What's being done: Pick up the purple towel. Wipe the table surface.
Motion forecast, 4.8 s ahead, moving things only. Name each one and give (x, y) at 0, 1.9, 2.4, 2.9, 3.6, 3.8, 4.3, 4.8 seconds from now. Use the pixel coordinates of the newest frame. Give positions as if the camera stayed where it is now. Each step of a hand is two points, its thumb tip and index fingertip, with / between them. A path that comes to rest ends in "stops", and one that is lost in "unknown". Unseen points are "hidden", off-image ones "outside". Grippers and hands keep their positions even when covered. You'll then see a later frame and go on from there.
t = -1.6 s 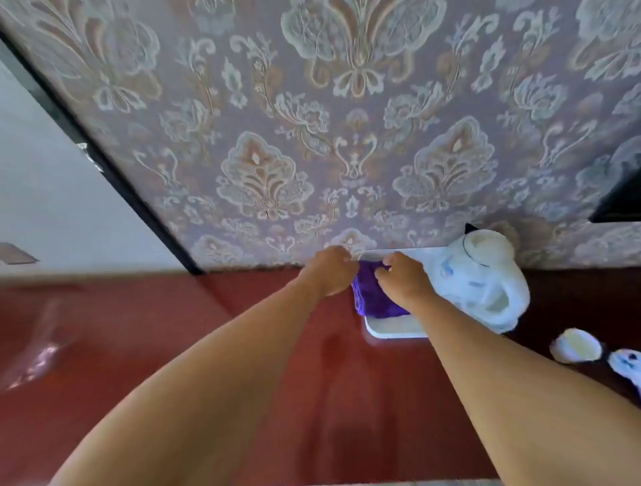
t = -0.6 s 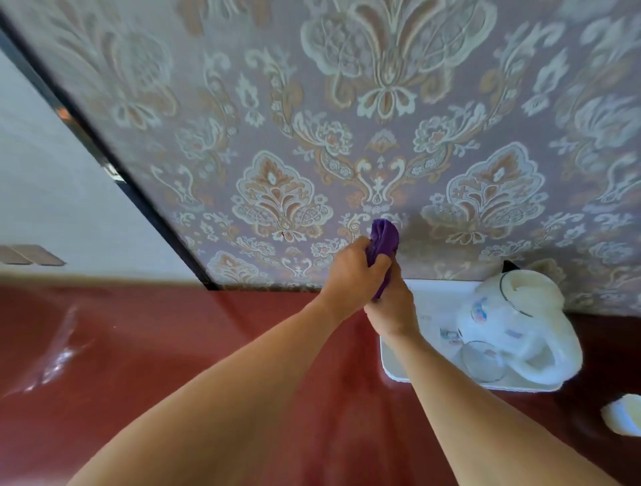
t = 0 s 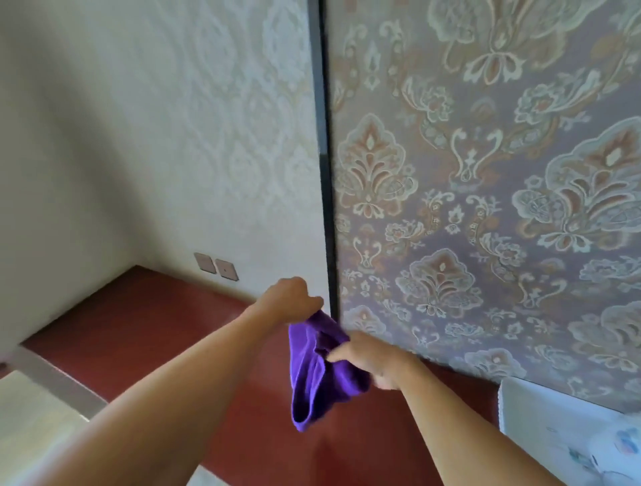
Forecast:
purple towel: (320, 369) hidden (262, 347) (239, 330) (209, 317) (196, 314) (162, 302) (128, 310)
left hand: (318, 298)/(299, 308) (143, 363)/(140, 349) (152, 370)/(147, 356) (151, 368)/(147, 355) (136, 354)/(134, 344) (117, 348)/(113, 339) stops

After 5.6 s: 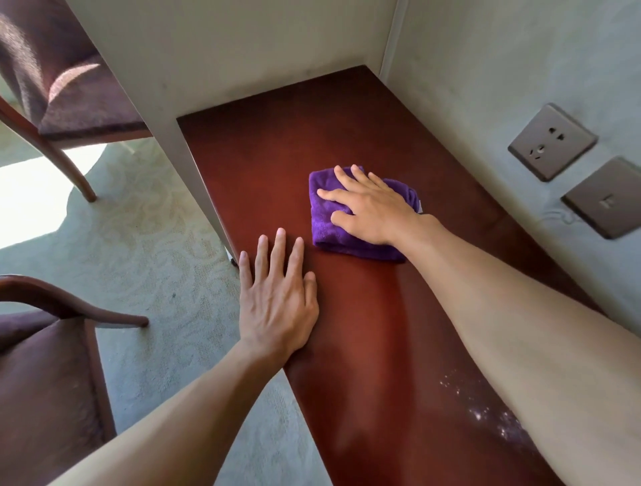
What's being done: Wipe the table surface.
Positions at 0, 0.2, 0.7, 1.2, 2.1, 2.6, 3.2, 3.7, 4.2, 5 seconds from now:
purple towel: (361, 213) (380, 235) (437, 301) (542, 412) (519, 459) (450, 310) (397, 195) (305, 130) (259, 143) (346, 239)
left hand: (308, 272)/(296, 236) (325, 292)/(318, 253) (359, 341)/(352, 298) (354, 354)/(348, 310) (334, 308)/(331, 270) (252, 202)/(246, 178) (216, 146)/(212, 125) (201, 140)/(197, 119) (198, 158)/(196, 139) (322, 238)/(327, 212)
right hand: (335, 212)/(321, 190) (356, 234)/(338, 211) (432, 299)/(390, 288) (548, 421)/(484, 398) (462, 402)/(493, 378) unknown

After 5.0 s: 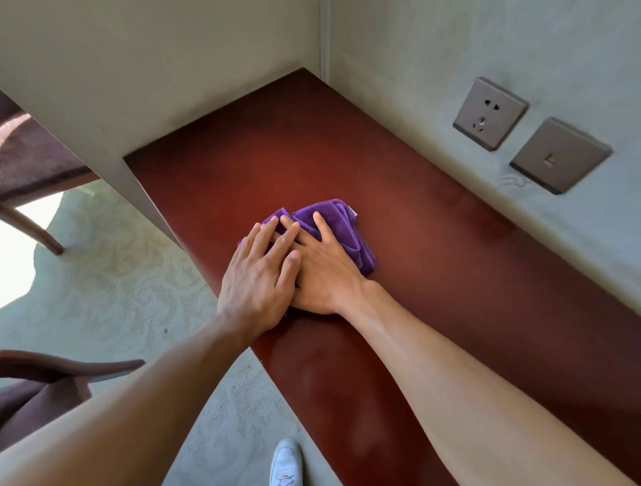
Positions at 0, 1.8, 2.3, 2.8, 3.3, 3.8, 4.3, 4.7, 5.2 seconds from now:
purple towel: (316, 246) hidden hidden (243, 184) (204, 187) (280, 268) (327, 339) (464, 471) outside
left hand: (291, 252)/(292, 223) (229, 266)/(210, 241) (220, 270)/(213, 247) (217, 270)/(205, 247) (218, 267)/(206, 241) (261, 281)/(251, 233) (334, 368)/(337, 319) outside/(483, 461) outside

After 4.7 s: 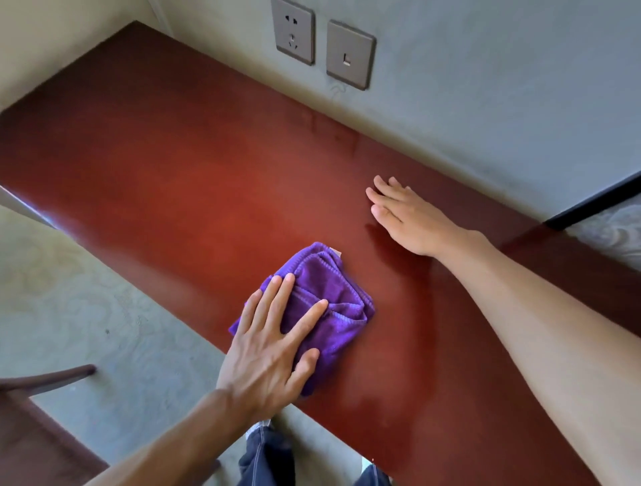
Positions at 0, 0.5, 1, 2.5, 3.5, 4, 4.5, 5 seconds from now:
purple towel: (309, 311) (426, 399) (381, 387) (241, 117) (392, 265) (297, 292) (120, 193) (39, 138)
left hand: (312, 346)/(321, 300) (409, 447)/(448, 403) (344, 428)/(380, 386) (256, 124)/(245, 99) (417, 293)/(409, 241) (287, 318)/(291, 272) (126, 230)/(112, 182) (43, 154)/(18, 124)
right hand: (375, 207)/(369, 189) (377, 207)/(370, 190) (381, 205)/(371, 191) (372, 204)/(368, 193) (381, 244)/(382, 220) (252, 284)/(278, 260) (64, 182)/(98, 168) outside/(14, 128)

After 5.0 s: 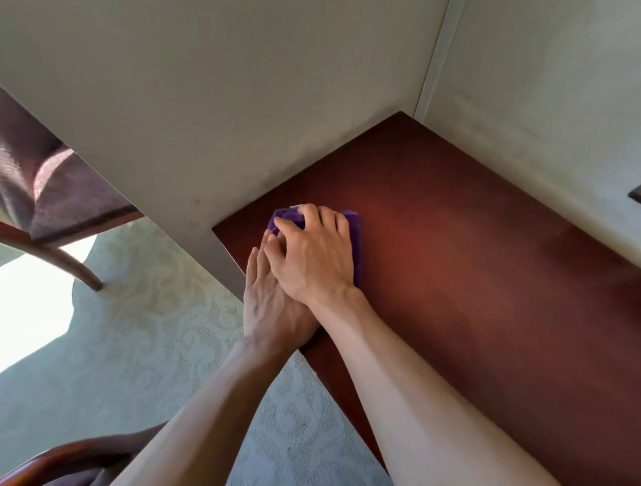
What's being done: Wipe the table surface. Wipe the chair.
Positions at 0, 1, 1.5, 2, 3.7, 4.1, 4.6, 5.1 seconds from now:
purple towel: (316, 248) (408, 384) (426, 404) (422, 408) hidden hidden outside outside
left hand: (324, 276)/(298, 227) (456, 447)/(410, 370) (403, 406)/(358, 345) (398, 375)/(376, 370) unknown
right hand: (278, 233)/(285, 225) (440, 396)/(415, 342) (444, 375)/(486, 321) (461, 406)/(475, 384) unknown

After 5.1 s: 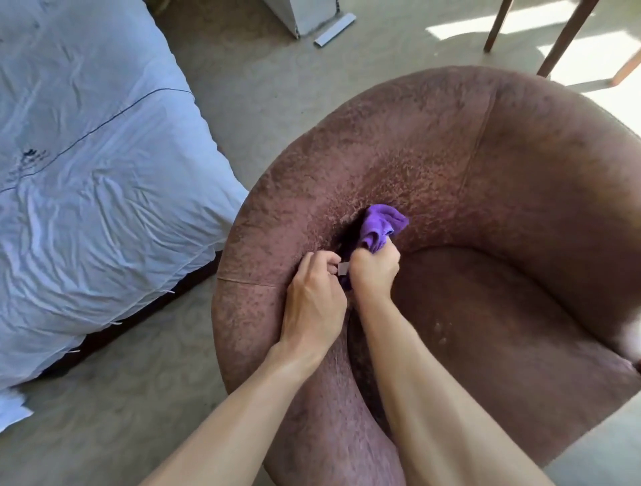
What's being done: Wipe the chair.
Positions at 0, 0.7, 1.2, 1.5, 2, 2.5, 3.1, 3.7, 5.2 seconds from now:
purple towel: (376, 233) (389, 265) (342, 286) (355, 252) (361, 257) (413, 280) (329, 299) (503, 318) (465, 344)
left hand: (321, 278)/(336, 263) (317, 283)/(332, 268) (297, 283)/(309, 240) (295, 280)/(306, 235) (296, 280)/(307, 235) (294, 285)/(307, 235) (302, 277)/(309, 233) (421, 345)/(403, 295) (431, 404)/(398, 321)
right hand: (363, 249)/(359, 243) (393, 279)/(389, 266) (336, 291)/(331, 284) (346, 276)/(348, 249) (355, 256)/(359, 235) (408, 283)/(412, 273) (316, 327)/(319, 293) (504, 320)/(506, 291) (461, 380)/(439, 354)

